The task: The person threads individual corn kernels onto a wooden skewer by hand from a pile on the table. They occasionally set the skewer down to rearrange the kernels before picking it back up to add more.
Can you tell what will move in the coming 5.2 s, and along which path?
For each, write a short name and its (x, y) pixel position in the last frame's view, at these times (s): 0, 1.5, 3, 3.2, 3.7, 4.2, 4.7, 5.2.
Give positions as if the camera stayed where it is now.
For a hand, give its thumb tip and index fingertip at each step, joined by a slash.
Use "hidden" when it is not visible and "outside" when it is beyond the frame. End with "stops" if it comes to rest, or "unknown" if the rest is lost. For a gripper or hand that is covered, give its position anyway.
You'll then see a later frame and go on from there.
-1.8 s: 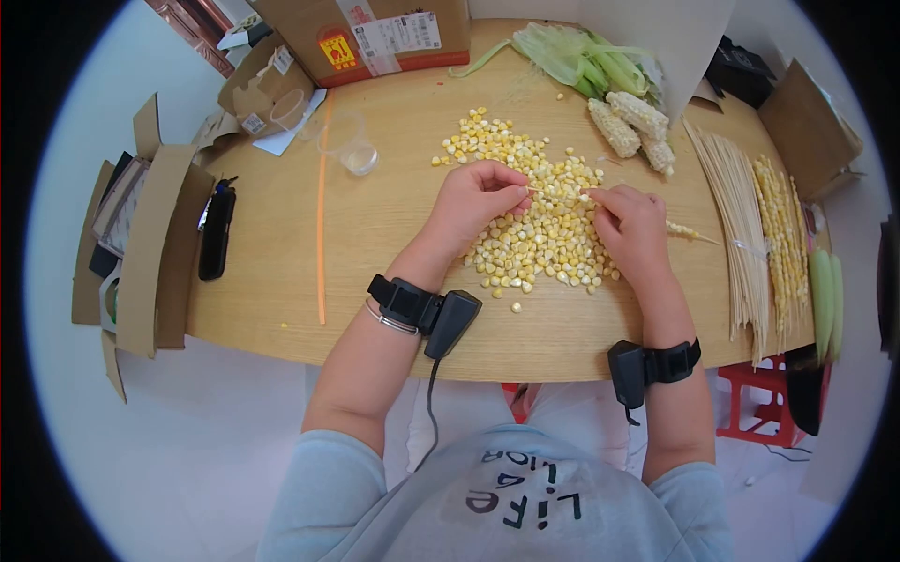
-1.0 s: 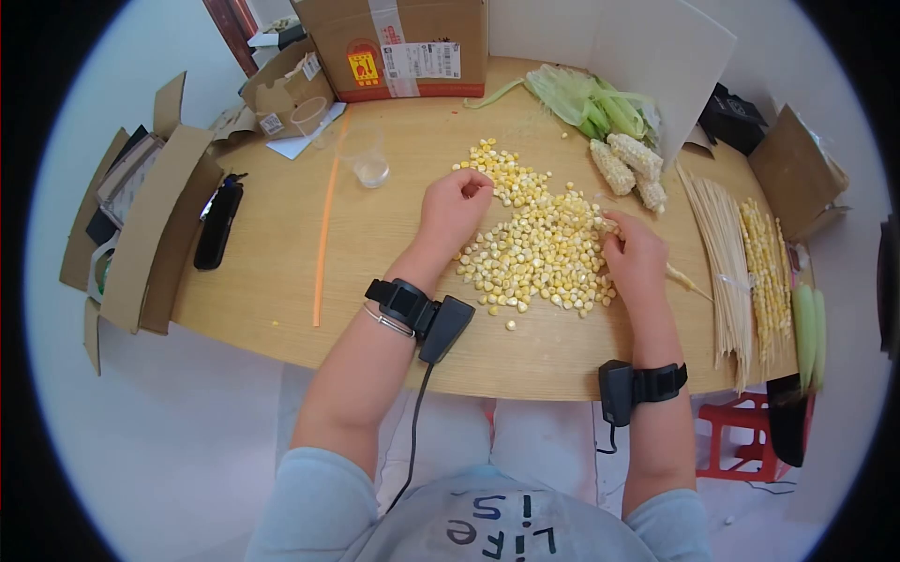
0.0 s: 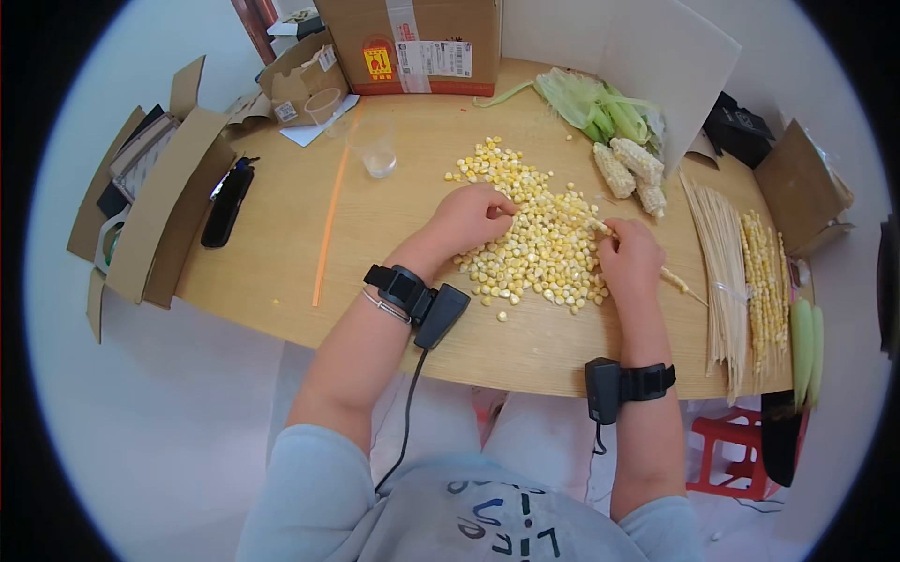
wooden skewer threaded with corn kernels: (602, 228) (602, 228) (579, 231) (589, 230) (591, 229) (590, 232) (589, 232) (579, 229)
left hand: (504, 222)/(509, 209) (492, 198)/(496, 198) (536, 251)/(535, 234) (534, 252)/(536, 238) (533, 242)/(537, 232) (530, 249)/(535, 241) (529, 249)/(530, 239) (504, 185)/(507, 178)
right hand: (608, 241)/(605, 227) (609, 238)/(607, 225) (582, 239)/(582, 223) (588, 237)/(589, 218) (593, 239)/(595, 220) (591, 239)/(592, 223) (590, 240)/(592, 223) (583, 242)/(583, 225)

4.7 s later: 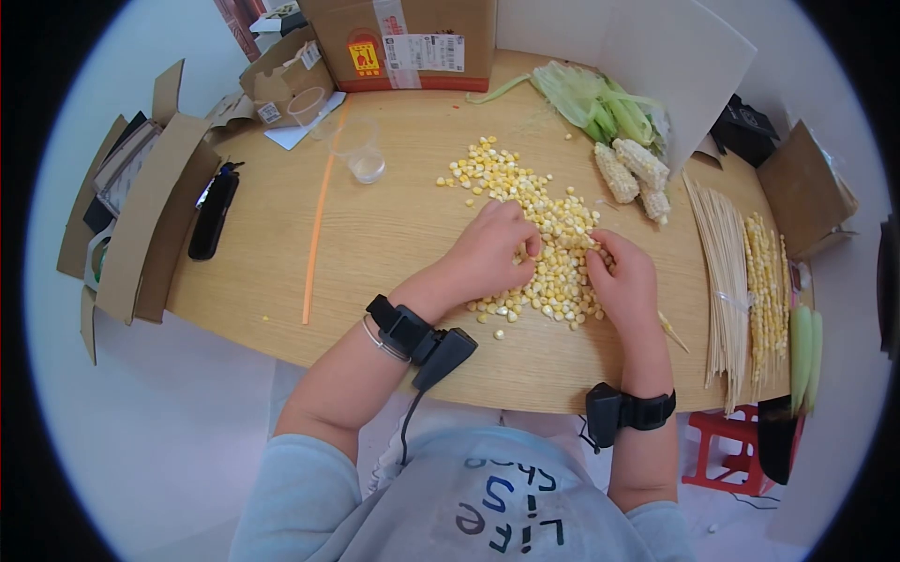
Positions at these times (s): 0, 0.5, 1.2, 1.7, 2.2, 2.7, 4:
yellow corn kernel: hidden (504, 194) (512, 200) (517, 206) (517, 202) (524, 211) hidden
left hand: (527, 262)/(528, 252) (500, 195)/(504, 186) (506, 202)/(511, 193) (511, 211)/(512, 201) (512, 203)/(519, 193) (516, 213)/(523, 202) (491, 226)/(497, 216)

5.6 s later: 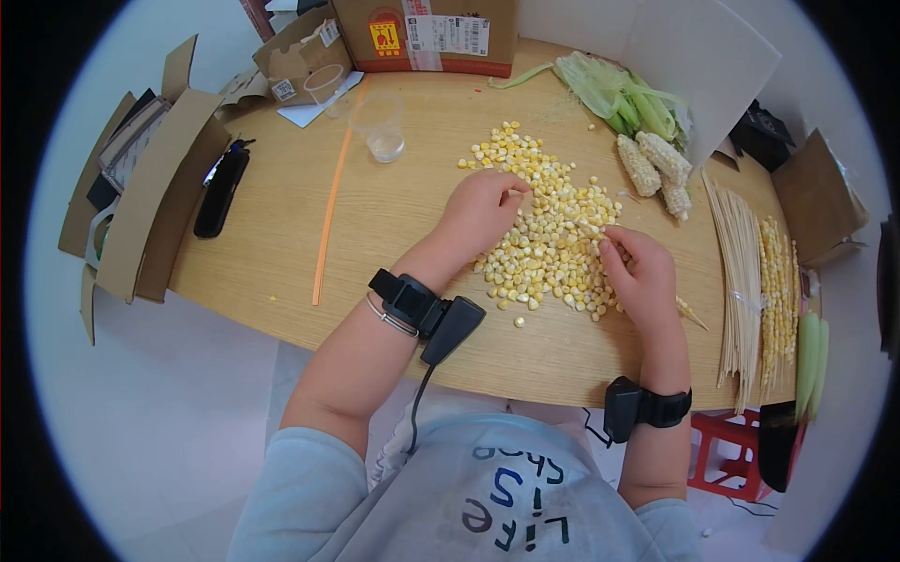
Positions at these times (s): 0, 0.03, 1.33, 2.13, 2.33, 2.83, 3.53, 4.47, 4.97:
left hand: (517, 202)/(520, 192) (515, 202)/(521, 191) (519, 220)/(529, 208) (489, 200)/(506, 194) (493, 192)/(499, 189) (466, 165)/(477, 159) (487, 216)/(497, 205) (505, 200)/(506, 194) (524, 203)/(522, 195)

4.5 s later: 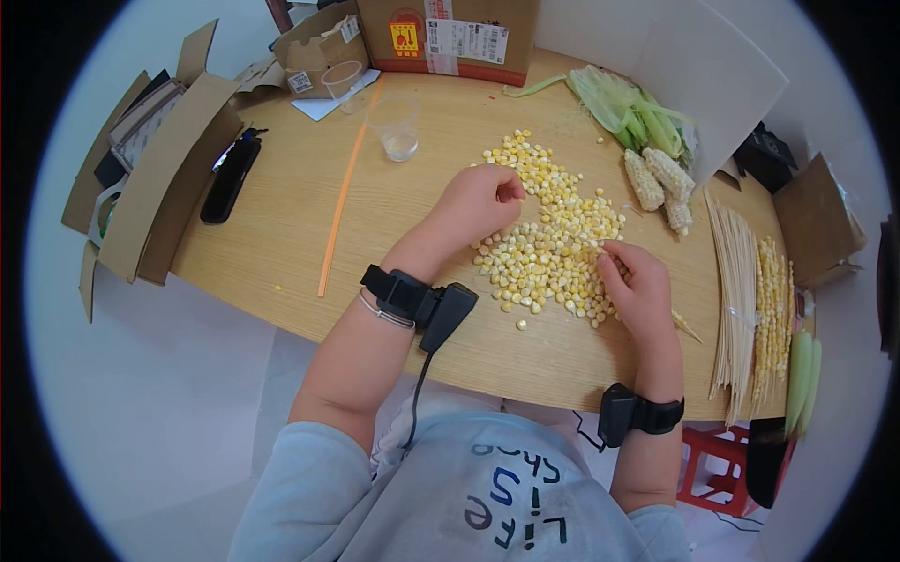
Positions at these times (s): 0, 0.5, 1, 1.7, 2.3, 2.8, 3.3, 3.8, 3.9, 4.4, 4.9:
yellow corn kernel: (522, 200) (536, 206) (540, 203) (540, 200) (540, 206) (544, 213) (545, 219) (547, 223) (547, 223) (551, 208) hidden
left hand: (515, 206)/(515, 200) (533, 210)/(531, 202) (535, 203)/(540, 193) (536, 199)/(540, 191) (534, 204)/(537, 200) (539, 210)/(542, 208) (541, 217)/(543, 214) (542, 223)/(545, 218) (542, 224)/(546, 219) (546, 206)/(551, 203) (545, 211)/(544, 211)

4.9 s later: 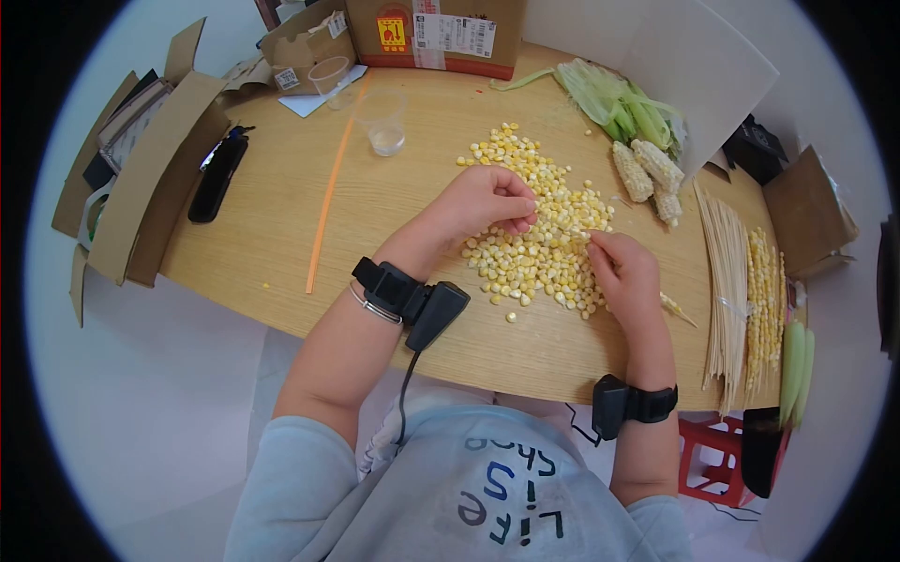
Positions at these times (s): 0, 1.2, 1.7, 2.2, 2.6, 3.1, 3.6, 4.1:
wooden skewer threaded with corn kernels: (586, 236) (578, 216) (591, 222) (734, 278) (772, 311) (767, 309) hidden hidden
left hand: (534, 202)/(532, 203) (485, 150)/(490, 154) (474, 144)/(481, 151) (498, 165)/(502, 168) (500, 171)/(504, 173) (500, 172)/(504, 172) (501, 174)/(504, 173) (510, 186)/(511, 183)
right hand: (594, 248)/(593, 237) (606, 253)/(612, 228) (679, 301)/(680, 286) (759, 361)/(760, 352) (776, 377)/(777, 372) (767, 371)/(770, 366) (743, 322)/(745, 312) (648, 271)/(649, 262)

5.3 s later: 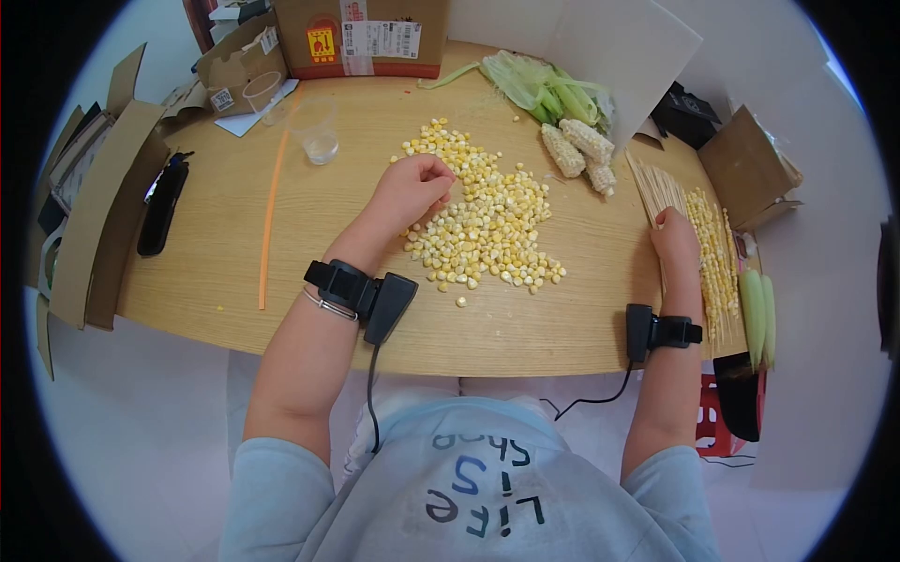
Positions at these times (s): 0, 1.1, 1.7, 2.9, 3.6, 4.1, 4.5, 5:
bare wooden skewer: (655, 214) (703, 183) (560, 178) (501, 188) stops
left hand: (452, 181)/(451, 182) (450, 181)/(449, 183) (432, 200)/(437, 193) (427, 166)/(432, 164) (423, 161)/(430, 160) stops
right hand: (662, 229)/(660, 222) (706, 169)/(706, 165) (572, 186)/(567, 179) (566, 205)/(561, 199) stops

